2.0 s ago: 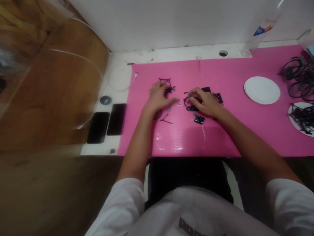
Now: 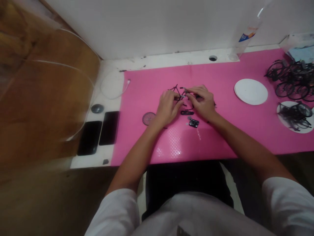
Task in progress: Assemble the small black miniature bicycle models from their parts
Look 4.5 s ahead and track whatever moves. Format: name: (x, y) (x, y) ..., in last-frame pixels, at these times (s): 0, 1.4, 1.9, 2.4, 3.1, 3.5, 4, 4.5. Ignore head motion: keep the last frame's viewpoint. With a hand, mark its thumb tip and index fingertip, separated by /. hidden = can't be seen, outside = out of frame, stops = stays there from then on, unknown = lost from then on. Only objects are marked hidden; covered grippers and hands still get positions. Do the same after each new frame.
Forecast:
black miniature bicycle frame: (176, 93) (178, 99) (176, 107) (177, 108) (179, 110) (179, 111) (181, 103) (179, 101)
silver miniature handlebar with black grips: (185, 91) (184, 92) (186, 103) (188, 105) (189, 105) (189, 105) (179, 90) (176, 88)
left hand: (183, 101)/(180, 99) (175, 99)/(178, 103) (170, 92)/(178, 107) (174, 92)/(179, 108) (177, 96)/(181, 110) (176, 98)/(181, 111) (167, 83)/(174, 97) (166, 84)/(175, 94)
right hand: (186, 93)/(184, 90) (184, 96)/(185, 95) (185, 103)/(187, 103) (187, 106)/(187, 107) (187, 110)/(189, 106) (184, 110)/(190, 105) (189, 89)/(190, 93) (181, 95)/(186, 100)

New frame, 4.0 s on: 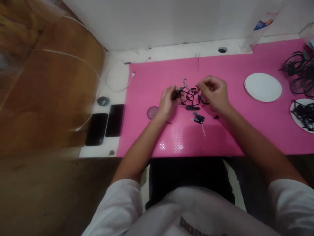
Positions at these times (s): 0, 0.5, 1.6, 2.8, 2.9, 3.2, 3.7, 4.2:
black miniature bicycle frame: (187, 97) (185, 95) (184, 98) (165, 80) (165, 80) (166, 81) (168, 80) (165, 81)
silver miniature handlebar with black grips: (186, 84) (183, 81) (182, 84) (155, 68) (155, 68) (157, 68) stops
left hand: (173, 76)/(180, 91) (172, 76)/(181, 88) (181, 80)/(179, 91) (161, 71)/(161, 80) (160, 72)/(159, 79) (162, 74)/(160, 77) (161, 73)/(162, 71) (159, 71)/(164, 73)
right hand: (198, 82)/(197, 87) (188, 89)/(192, 94) (188, 91)/(190, 97) (198, 88)/(196, 89) (197, 90)/(195, 89) (196, 92)/(194, 90) (195, 89)/(194, 90) (196, 89)/(194, 89)

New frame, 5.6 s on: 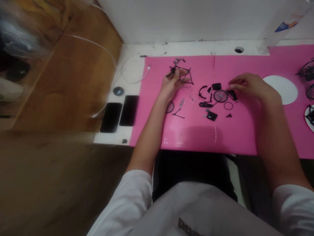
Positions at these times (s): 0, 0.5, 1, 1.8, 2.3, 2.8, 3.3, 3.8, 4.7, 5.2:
black miniature bicycle frame: (184, 75) (184, 77) (184, 76) (187, 78) (198, 86) stops
silver miniature handlebar with black grips: (178, 61) (182, 61) (184, 60) (189, 62) (200, 72) (202, 74) (203, 73) (202, 74) (201, 73) (202, 75)
small black miniature saddle: (229, 116) (229, 116) (229, 116) (222, 107) (208, 85) (209, 87) (208, 89) stops
left hand: (180, 65)/(182, 71) (187, 75)/(183, 70) (185, 71)/(184, 70) (191, 79)/(187, 72) (201, 86)/(197, 81) (203, 90)/(198, 82) (204, 91)/(199, 84) (203, 91)/(198, 85) stops
right hand: (229, 87)/(229, 85) (226, 95)/(230, 90) (227, 95)/(234, 90) (222, 112)/(223, 111) (208, 85)/(208, 85) (209, 87)/(204, 88) (207, 88)/(205, 88) (209, 86)/(207, 89) (208, 87)/(209, 92) (208, 89)/(208, 91)

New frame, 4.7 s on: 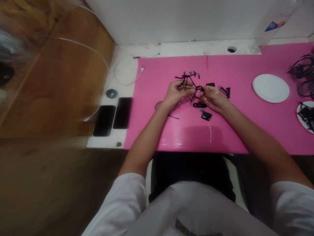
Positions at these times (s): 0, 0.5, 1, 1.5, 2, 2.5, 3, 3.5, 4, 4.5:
silver miniature handlebar with black grips: (193, 73) (195, 76) (196, 79) (194, 80) (194, 82) (195, 84) (195, 86) (203, 76) (199, 83) (200, 83)
left hand: (196, 92)/(192, 86) (197, 93)/(192, 87) (199, 94)/(193, 90) (198, 94)/(194, 90) (198, 92)/(193, 90) (199, 92)/(190, 85) (198, 90)/(189, 83) (199, 88)/(187, 71) stops
right hand: (201, 87)/(202, 92) (201, 90)/(201, 91) (201, 93)/(201, 92) (200, 93)/(198, 91) (200, 95)/(196, 90) (201, 96)/(196, 92) stops

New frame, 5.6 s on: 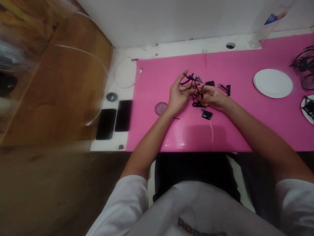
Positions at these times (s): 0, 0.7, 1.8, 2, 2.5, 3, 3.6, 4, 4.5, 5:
left hand: (197, 86)/(186, 69) (199, 87)/(190, 73) (199, 86)/(191, 73) (196, 85)/(190, 72) (187, 77)/(188, 73) (190, 77)/(190, 75) (190, 74)/(195, 83) (182, 71)/(193, 80) (185, 72)/(192, 81) (183, 70)/(193, 82)
right hand: (201, 98)/(196, 91) (204, 95)/(197, 93) (203, 96)/(197, 93) (204, 96)/(196, 92) (201, 95)/(198, 91) (202, 93)/(198, 90) stops

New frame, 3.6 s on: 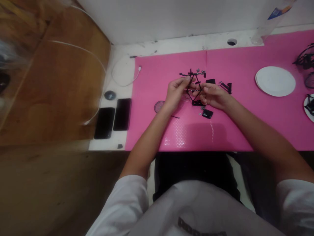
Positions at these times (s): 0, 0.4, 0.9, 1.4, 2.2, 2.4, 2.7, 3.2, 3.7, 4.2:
left hand: (190, 72)/(195, 81) (182, 68)/(193, 78) (185, 70)/(192, 79) (183, 67)/(193, 80) (177, 67)/(192, 77) (178, 67)/(193, 79) (178, 67)/(191, 75) (192, 75)/(193, 81) (179, 70)/(192, 75) (181, 71)/(191, 73)

